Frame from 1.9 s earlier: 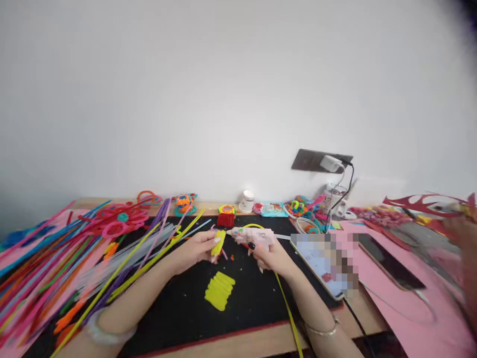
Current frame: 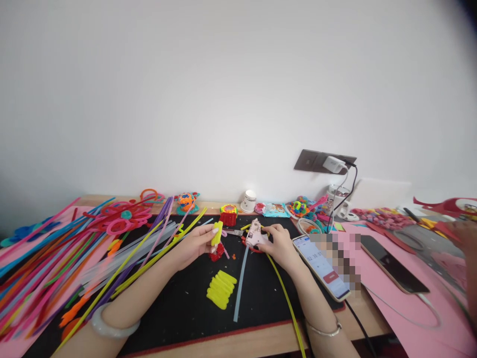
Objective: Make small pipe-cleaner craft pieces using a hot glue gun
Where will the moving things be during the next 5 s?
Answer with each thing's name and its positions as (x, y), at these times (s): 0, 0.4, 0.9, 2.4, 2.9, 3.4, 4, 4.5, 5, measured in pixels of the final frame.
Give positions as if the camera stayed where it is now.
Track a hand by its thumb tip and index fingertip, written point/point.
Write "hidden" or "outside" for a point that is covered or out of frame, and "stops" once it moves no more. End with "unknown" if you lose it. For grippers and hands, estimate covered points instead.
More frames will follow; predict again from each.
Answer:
yellow folded pipe-cleaner piece: (217, 235) (217, 234) (217, 234) (225, 242) (228, 246) stops
yellow folded pipe-cleaner piece: (221, 289) (219, 287) (218, 287) (245, 246) stops
left hand: (220, 230)/(219, 237) (220, 231)/(220, 238) (221, 231)/(221, 237) (227, 240)/(223, 248) (230, 243)/(222, 254) stops
right hand: (261, 244)/(262, 231) (217, 299)/(227, 273) (214, 301)/(221, 267) (241, 244)/(239, 243) stops

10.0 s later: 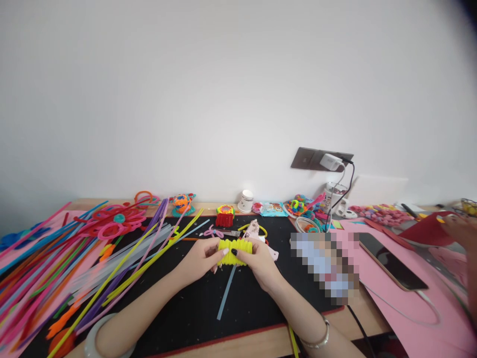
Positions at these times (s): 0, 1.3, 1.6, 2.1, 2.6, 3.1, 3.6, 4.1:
pale pink hot glue gun: (254, 231) (254, 231) (254, 231) (254, 231) (254, 231) (254, 231) (254, 231) (245, 237)
yellow folded pipe-cleaner piece: (225, 251) (226, 252) (226, 252) (226, 252) (221, 243) (202, 266) (189, 287) (197, 273)
yellow folded pipe-cleaner piece: (241, 252) (241, 252) (241, 252) (241, 252) (236, 245) (210, 286) (186, 310) (189, 296)
left hand: (228, 250)/(221, 258) (229, 251)/(224, 260) (229, 252)/(225, 261) (229, 252)/(225, 261) (222, 241)/(217, 250) (207, 262)/(206, 266) (196, 274)/(186, 286) (195, 239)/(192, 248)
right hand: (233, 252)/(235, 249) (234, 253)/(234, 249) (234, 253)/(233, 249) (234, 253)/(233, 248) (246, 235)/(241, 245) (253, 230)/(248, 241) (253, 230)/(249, 241) (255, 229)/(252, 241)

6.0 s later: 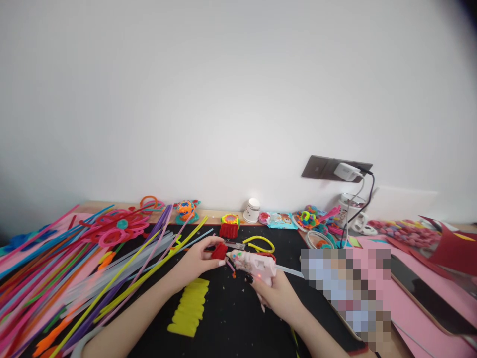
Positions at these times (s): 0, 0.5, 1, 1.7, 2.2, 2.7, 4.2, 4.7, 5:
small red folded pipe-cleaner piece: (219, 252) (222, 258) (221, 255) (222, 256) (222, 256) (222, 258) (221, 263) stops
left hand: (225, 262)/(225, 244) (224, 273)/(229, 249) (223, 269)/(224, 247) (223, 271)/(225, 249) (222, 271)/(226, 249) (222, 274)/(227, 251) stops
right hand: (250, 277)/(244, 271) (248, 278)/(239, 265) (249, 282)/(239, 273) (251, 283)/(245, 281) (250, 285)/(245, 284) (249, 286)/(240, 280) (253, 278)/(245, 276) (252, 283)/(247, 288) (255, 278)/(250, 283)

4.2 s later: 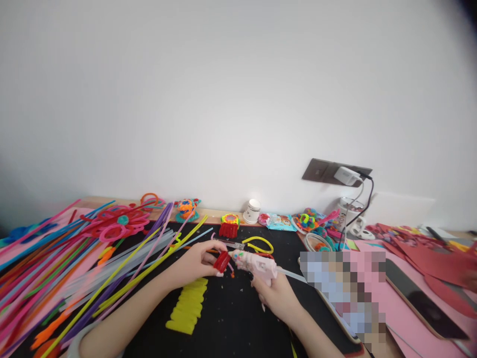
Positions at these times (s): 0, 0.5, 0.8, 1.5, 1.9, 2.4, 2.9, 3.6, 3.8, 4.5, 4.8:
pale pink hot glue gun: (256, 266) (252, 271) (255, 266) (255, 267) (254, 268) (253, 270) (249, 276) (254, 269) (249, 275) (255, 265) (254, 265)
right hand: (253, 278)/(244, 276) (251, 283)/(246, 287) (254, 278)/(249, 283) (254, 278)/(247, 282) (253, 279)/(249, 283) (252, 282)/(247, 286) (250, 287)/(248, 296) (254, 281)/(249, 285) (250, 288)/(250, 299) (254, 277)/(248, 282) (253, 279)/(249, 284)

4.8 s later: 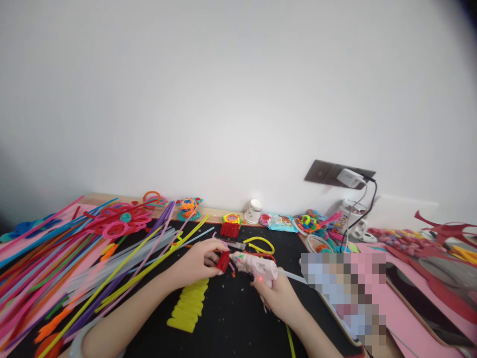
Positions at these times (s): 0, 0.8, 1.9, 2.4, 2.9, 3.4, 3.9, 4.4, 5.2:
pale pink hot glue gun: (256, 266) (253, 271) (256, 265) (257, 265) (256, 266) (256, 266) (255, 268) (256, 267) (252, 275)
right hand: (254, 279)/(250, 284) (253, 283)/(246, 285) (256, 279)/(252, 284) (257, 278)/(252, 283) (255, 279)/(251, 284) (255, 279)/(249, 283) (255, 280)/(248, 280) (255, 279)/(250, 283) (252, 287)/(251, 294)

